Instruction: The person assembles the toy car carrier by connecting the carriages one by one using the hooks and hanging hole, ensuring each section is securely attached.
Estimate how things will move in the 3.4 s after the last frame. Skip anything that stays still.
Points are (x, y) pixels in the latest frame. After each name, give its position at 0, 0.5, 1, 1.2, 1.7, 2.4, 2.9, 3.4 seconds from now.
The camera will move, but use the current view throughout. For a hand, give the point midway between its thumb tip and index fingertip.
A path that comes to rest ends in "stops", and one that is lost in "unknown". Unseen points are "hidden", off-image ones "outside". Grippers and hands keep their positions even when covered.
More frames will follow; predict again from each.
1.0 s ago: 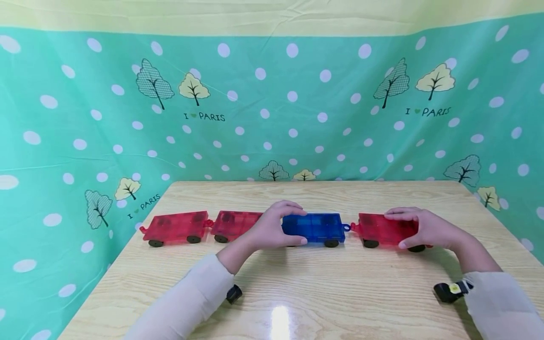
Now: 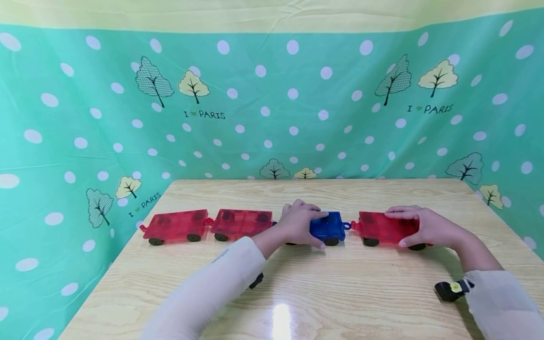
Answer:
blue toy carriage: (314, 228) (314, 228) (312, 224) (312, 221) (316, 222) (319, 224) (323, 225) (328, 224)
red toy carriage: (243, 224) (243, 224) (243, 224) (241, 221) (245, 220) (247, 222) (251, 221) (255, 222)
red toy carriage: (177, 226) (177, 226) (177, 226) (177, 226) (179, 226) (181, 227) (185, 226) (189, 226)
left hand: (326, 231) (329, 230) (328, 226) (328, 224) (331, 224) (332, 227) (328, 224) (314, 216)

